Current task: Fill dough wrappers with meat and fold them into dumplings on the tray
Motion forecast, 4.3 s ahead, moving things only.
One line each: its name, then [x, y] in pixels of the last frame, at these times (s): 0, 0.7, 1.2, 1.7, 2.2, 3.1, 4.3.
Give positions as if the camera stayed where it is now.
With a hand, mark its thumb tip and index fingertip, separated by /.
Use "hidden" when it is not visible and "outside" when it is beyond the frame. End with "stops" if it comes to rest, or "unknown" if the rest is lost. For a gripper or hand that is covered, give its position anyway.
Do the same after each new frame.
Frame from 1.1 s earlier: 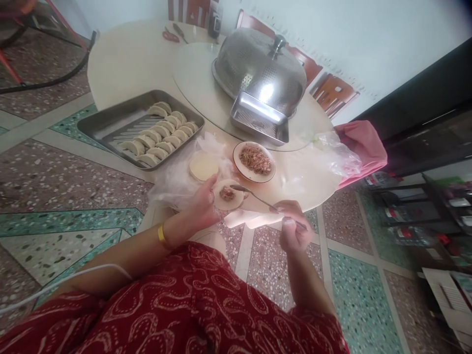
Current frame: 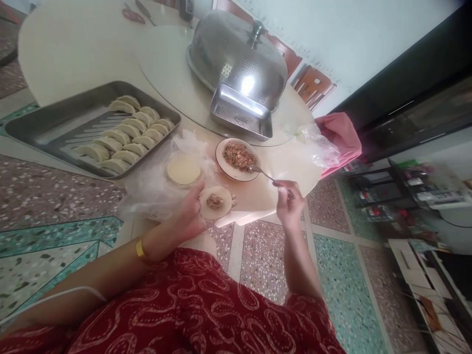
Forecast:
metal spoon: [268, 177] [255, 179] [258, 179] [251, 200] [245, 209] [243, 202] [245, 190]
dough wrapper with meat filling: [215, 203] [216, 202] [219, 192] [214, 195] [211, 199] [204, 198] [208, 205]
left hand: [206, 184]/[226, 189] [208, 184]/[226, 189] [208, 175]/[229, 179] [203, 176]/[227, 178] [199, 177]/[222, 181] [191, 177]/[217, 181] [199, 181]/[225, 191]
right hand: [279, 189]/[273, 185] [263, 183]/[258, 182] [277, 183]/[269, 184] [270, 215]/[265, 209] [265, 229]/[258, 225] [264, 215]/[259, 213] [264, 186]/[257, 188]

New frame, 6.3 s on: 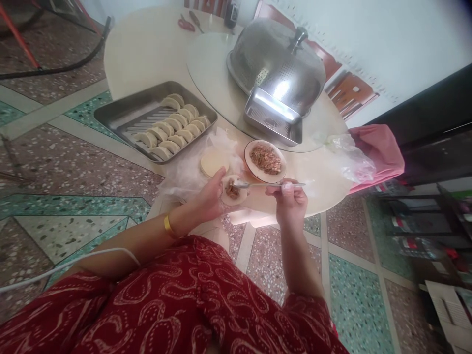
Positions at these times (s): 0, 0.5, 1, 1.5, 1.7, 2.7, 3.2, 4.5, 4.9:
metal spoon: [265, 184] [288, 177] [281, 193] [260, 181] [256, 188] [247, 171] [255, 178] [286, 169] [272, 177]
dough wrapper with meat filling: [234, 189] [236, 190] [235, 192] [231, 194] [228, 191] [225, 189] [225, 186] [226, 192] [240, 208]
left hand: [226, 169]/[245, 177] [229, 169]/[246, 177] [228, 169]/[248, 178] [224, 171]/[245, 181] [221, 170]/[240, 179] [213, 167]/[237, 173] [211, 163]/[237, 171] [216, 169]/[239, 176] [235, 183]/[255, 193]
right hand: [287, 181]/[280, 186] [290, 181]/[284, 178] [297, 192]/[292, 195] [269, 175]/[271, 187] [262, 189]/[263, 196] [257, 158]/[263, 174] [272, 162]/[274, 178] [303, 169]/[299, 172] [290, 197]/[293, 190]

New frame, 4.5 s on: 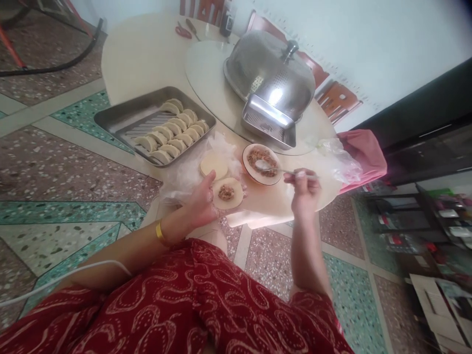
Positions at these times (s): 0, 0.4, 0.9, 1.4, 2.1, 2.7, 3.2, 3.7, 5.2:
metal spoon: [284, 171] [270, 180] stops
dough wrapper with meat filling: [227, 194] [240, 209] [244, 231] [236, 220] [234, 210] [239, 208] [243, 212] [235, 214] [243, 205]
left hand: [216, 172]/[239, 178] [236, 186]/[254, 195] [247, 205]/[263, 212] [230, 200]/[246, 204] [226, 195]/[243, 194] [231, 188]/[249, 189] [232, 186]/[258, 195] [223, 185]/[252, 193] [227, 177]/[256, 188]
right hand: [299, 171]/[295, 174] [287, 197]/[290, 191] [249, 215]/[245, 215] [244, 204]/[243, 208] [333, 194]/[324, 188] [328, 189]/[312, 184] [270, 212]/[250, 192] [261, 206]/[243, 191] [332, 198]/[316, 184]

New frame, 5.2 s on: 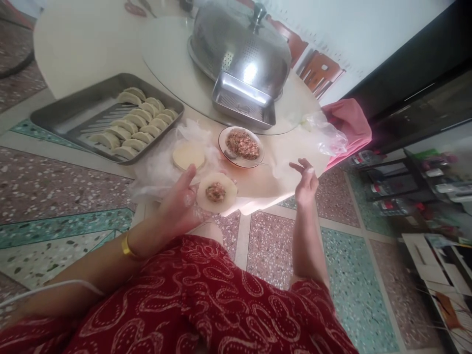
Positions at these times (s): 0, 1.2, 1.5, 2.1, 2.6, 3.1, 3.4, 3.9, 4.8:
dough wrapper with meat filling: [216, 192] [200, 177] [208, 180] [213, 193] [205, 191] [202, 183] [202, 181] [211, 182] [224, 186]
left hand: [195, 164]/[228, 172] [179, 152]/[212, 154] [185, 156]/[220, 156] [194, 165]/[228, 175] [188, 162]/[205, 181] [181, 159]/[200, 171] [175, 156]/[213, 162] [183, 154]/[221, 157] [199, 160]/[232, 165]
right hand: [311, 171]/[296, 160] [223, 228]/[207, 206] [212, 230]/[193, 207] [211, 182]/[196, 171] [205, 192]/[189, 185] [202, 209]/[183, 192] [218, 205]/[199, 186] [294, 167]/[286, 163] unknown

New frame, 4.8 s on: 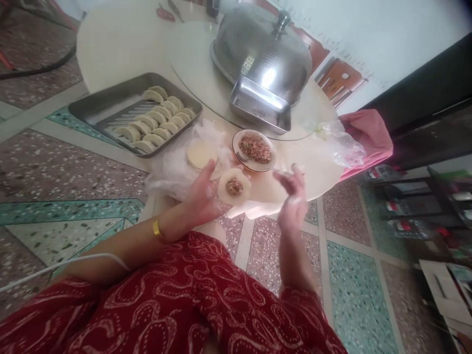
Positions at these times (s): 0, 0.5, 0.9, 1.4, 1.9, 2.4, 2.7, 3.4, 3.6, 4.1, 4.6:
dough wrapper with meat filling: [234, 187] [223, 181] [219, 178] [217, 176] [218, 177] [220, 185] [220, 191] [218, 191] [219, 196] stops
left hand: [212, 160]/[244, 167] [204, 159]/[235, 163] [197, 152]/[231, 156] [190, 150]/[227, 154] [194, 148]/[227, 154] [197, 147]/[235, 162] [200, 150]/[238, 167] [203, 156]/[237, 171] [217, 172]/[237, 179] [226, 197]/[229, 201] [226, 194]/[225, 206]

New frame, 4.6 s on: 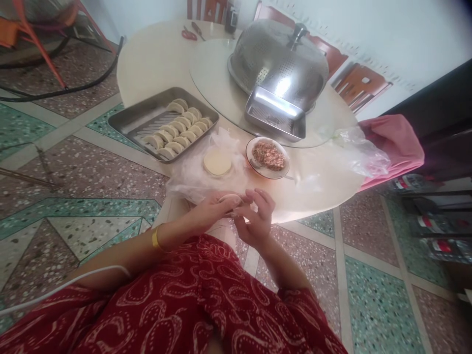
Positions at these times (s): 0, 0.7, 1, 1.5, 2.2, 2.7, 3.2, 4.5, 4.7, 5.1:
dough wrapper with meat filling: [235, 202] [241, 195] [237, 194] [233, 195] [226, 191] [227, 192] [222, 192] [222, 189] stops
left hand: [242, 200]/[240, 211] [236, 194]/[242, 176] [235, 189]/[241, 172] [230, 190]/[229, 191] [222, 187]/[223, 191] [220, 190]/[220, 187] [218, 188]/[215, 191] [217, 191]/[217, 187] [217, 190]/[217, 192] [220, 192]/[221, 179]
right hand: [238, 212]/[234, 213] [241, 199]/[240, 185] [238, 197]/[230, 191] [242, 191]/[235, 188] [228, 194]/[228, 189] [234, 190]/[228, 184] [226, 195]/[220, 193] [228, 190]/[224, 185] [228, 191]/[221, 184] [228, 188]/[220, 178]

